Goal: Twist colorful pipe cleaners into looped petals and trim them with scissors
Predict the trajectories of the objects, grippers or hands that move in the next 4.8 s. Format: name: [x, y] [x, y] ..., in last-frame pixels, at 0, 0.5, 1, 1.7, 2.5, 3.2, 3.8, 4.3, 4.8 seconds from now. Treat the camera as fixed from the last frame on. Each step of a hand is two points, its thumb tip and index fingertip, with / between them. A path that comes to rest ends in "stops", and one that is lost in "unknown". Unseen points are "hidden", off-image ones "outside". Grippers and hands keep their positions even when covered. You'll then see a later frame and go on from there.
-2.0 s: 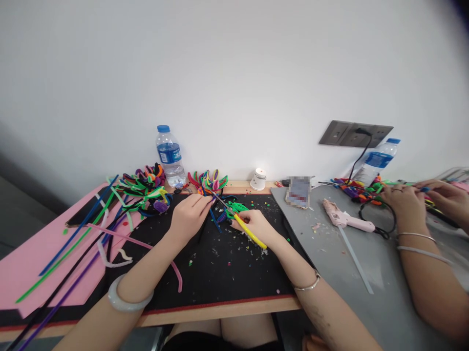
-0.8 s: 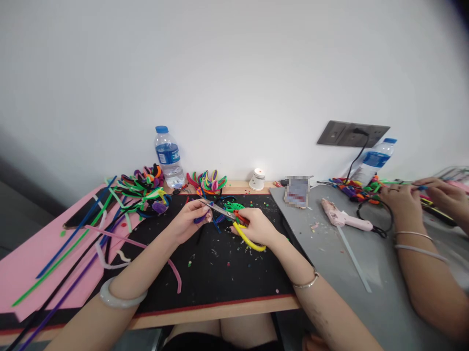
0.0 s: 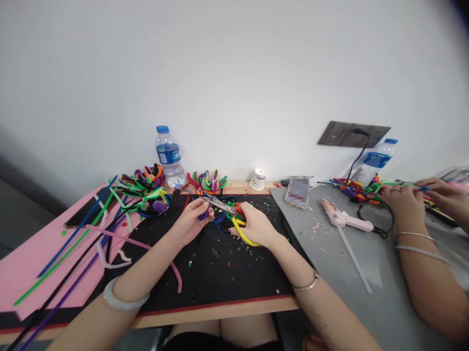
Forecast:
scissors with red and yellow handles: [232, 214] [233, 215] [234, 215] [235, 215] [250, 206] [255, 206] stops
blue and purple pipe cleaner petal: [207, 213] [209, 211] [209, 210] [210, 211] [212, 213] [230, 216] [231, 214] [231, 215] [232, 219]
left hand: [210, 204]/[207, 207] [213, 205]/[212, 206] [215, 206]/[215, 207] [216, 207]/[215, 209] [216, 204]/[215, 207] [226, 215]/[224, 217] [227, 216]/[228, 220] [228, 216]/[227, 221] [231, 220]/[232, 216]
right hand: [230, 231]/[237, 213] [231, 231]/[237, 217] [231, 227]/[241, 222] [236, 222]/[246, 224] [253, 210]/[258, 209] [237, 215]/[238, 222] [234, 214]/[234, 216] [234, 215]/[234, 217] [236, 213]/[240, 225]

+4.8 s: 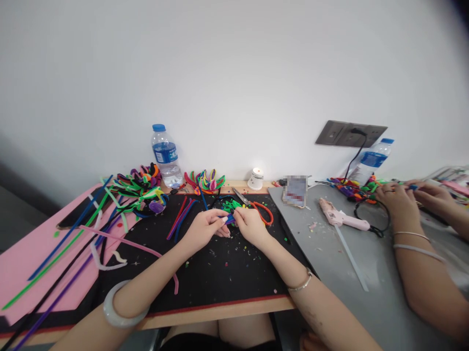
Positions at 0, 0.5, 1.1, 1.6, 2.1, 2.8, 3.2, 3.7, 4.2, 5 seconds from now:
blue and purple pipe cleaner petal: [229, 218] [230, 216] [231, 217] [231, 218] [230, 218] [229, 205] stops
red and blue pipe cleaner pair: [180, 218] [180, 218] [180, 218] [180, 218] [180, 218] [189, 204] [190, 204] [189, 203] [196, 195] [222, 217]
left hand: [229, 219]/[230, 216] [229, 220]/[231, 211] [231, 223]/[232, 210] [231, 224]/[231, 210] [228, 225]/[231, 211] [195, 208]/[194, 202] [186, 212]/[187, 207] [181, 209]/[187, 199] [192, 200]/[197, 193] [223, 219]/[229, 214]
right hand: [234, 212]/[238, 224] [231, 214]/[236, 226] [231, 217]/[235, 229] [230, 219]/[234, 233] [235, 214]/[239, 223] [242, 208]/[241, 211] [240, 208]/[239, 211] [241, 208]/[238, 213] [241, 207]/[240, 214] [236, 212]/[239, 221]

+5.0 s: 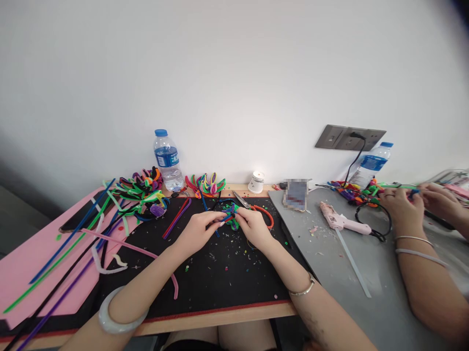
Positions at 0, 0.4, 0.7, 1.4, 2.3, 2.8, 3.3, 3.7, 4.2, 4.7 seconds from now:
red and blue pipe cleaner pair: [222, 220] [221, 228] [221, 230] [214, 250] [216, 249] [214, 249] [222, 237] [221, 234] [223, 237] [222, 243]
left hand: [223, 223]/[229, 217] [225, 227]/[225, 236] [225, 228]/[222, 237] [230, 232]/[227, 240] [233, 236]/[230, 248] [232, 230]/[230, 246] [220, 212]/[219, 220] [220, 214]/[216, 222] [223, 216]/[219, 220] [226, 219]/[219, 231]
right hand: [236, 215]/[239, 225] [230, 220]/[236, 228] [230, 222]/[236, 229] [230, 223]/[238, 232] [231, 224]/[238, 235] [234, 218]/[237, 230] [223, 235]/[226, 244] [225, 232]/[227, 240] [224, 236]/[230, 240] [222, 239]/[230, 244]

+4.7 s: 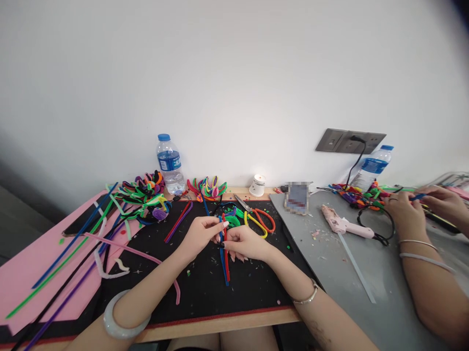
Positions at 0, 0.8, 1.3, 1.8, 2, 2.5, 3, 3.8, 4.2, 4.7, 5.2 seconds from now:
red and blue pipe cleaner pair: [224, 247] [219, 260] [220, 262] [219, 260] [220, 240] [217, 224] [224, 226] [229, 231] [231, 233] [230, 225] [227, 226]
left hand: [228, 223]/[221, 235] [233, 241]/[223, 249] [234, 246]/[224, 255] [234, 241]/[224, 249] [222, 220]/[216, 231] [206, 206]/[206, 212] [222, 218]/[224, 209] [227, 230]/[223, 244] [230, 235]/[233, 240] [225, 228]/[227, 217] [222, 221]/[224, 217]
right hand: [224, 242]/[232, 248] [231, 225]/[239, 234] [229, 234]/[234, 241] [229, 231]/[236, 234] [238, 217]/[244, 223] [230, 236]/[227, 222] [235, 222]/[235, 226] [231, 224]/[233, 223] [234, 219]/[237, 224] [240, 213]/[243, 219] [237, 215]/[242, 222]

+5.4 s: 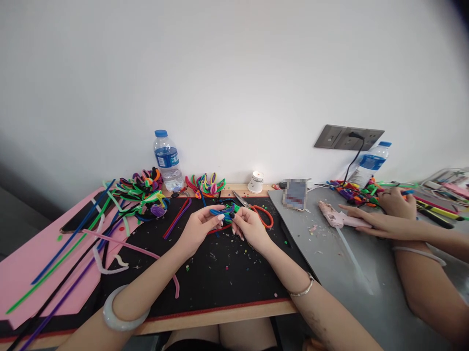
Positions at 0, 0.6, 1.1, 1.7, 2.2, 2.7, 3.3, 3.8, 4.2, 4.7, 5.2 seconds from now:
red and blue pipe cleaner pair: [222, 218] [213, 216] [216, 213] [219, 213] [217, 217] [217, 216] [222, 222] [224, 227] [227, 233] [228, 219] [230, 217]
left hand: [223, 216]/[224, 209] [206, 205]/[212, 205] [211, 211]/[215, 199] [213, 206]/[214, 197] [225, 218]/[232, 224] [216, 213]/[215, 225] [224, 222]/[223, 236] [228, 234]/[229, 244] [228, 238]/[222, 251] [228, 227]/[226, 229] [225, 224]/[226, 222]
right hand: [233, 215]/[237, 222] [235, 224]/[234, 224] [233, 221]/[229, 221] [234, 219]/[231, 220] [228, 224]/[225, 224] [232, 220]/[232, 216] [232, 218]/[235, 221] [229, 222]/[227, 224] [227, 225]/[227, 226] [238, 210]/[241, 214] [243, 206]/[246, 212]

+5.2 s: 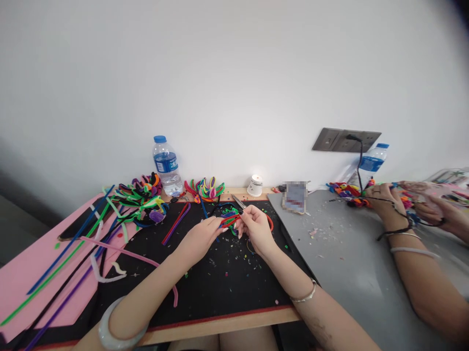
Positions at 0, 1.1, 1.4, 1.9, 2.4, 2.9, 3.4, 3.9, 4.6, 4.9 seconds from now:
red and blue pipe cleaner pair: [229, 221] [227, 216] [225, 213] [225, 215] [227, 222] [232, 229] [231, 233] [229, 233] [233, 231] [229, 223]
left hand: [224, 229]/[225, 227] [217, 217]/[217, 230] [216, 214]/[214, 228] [216, 215]/[212, 227] [220, 220]/[214, 232] [226, 227]/[223, 239] [225, 231]/[223, 239] [226, 232]/[221, 241] [227, 231]/[227, 242] [224, 224]/[222, 233]
right hand: [242, 211]/[245, 217] [237, 220]/[237, 228] [237, 215]/[241, 223] [235, 219]/[238, 225] [231, 227]/[230, 222] [228, 231]/[231, 231] [230, 232]/[231, 236] [227, 232]/[232, 240] [229, 225]/[235, 234] [237, 219]/[235, 213]

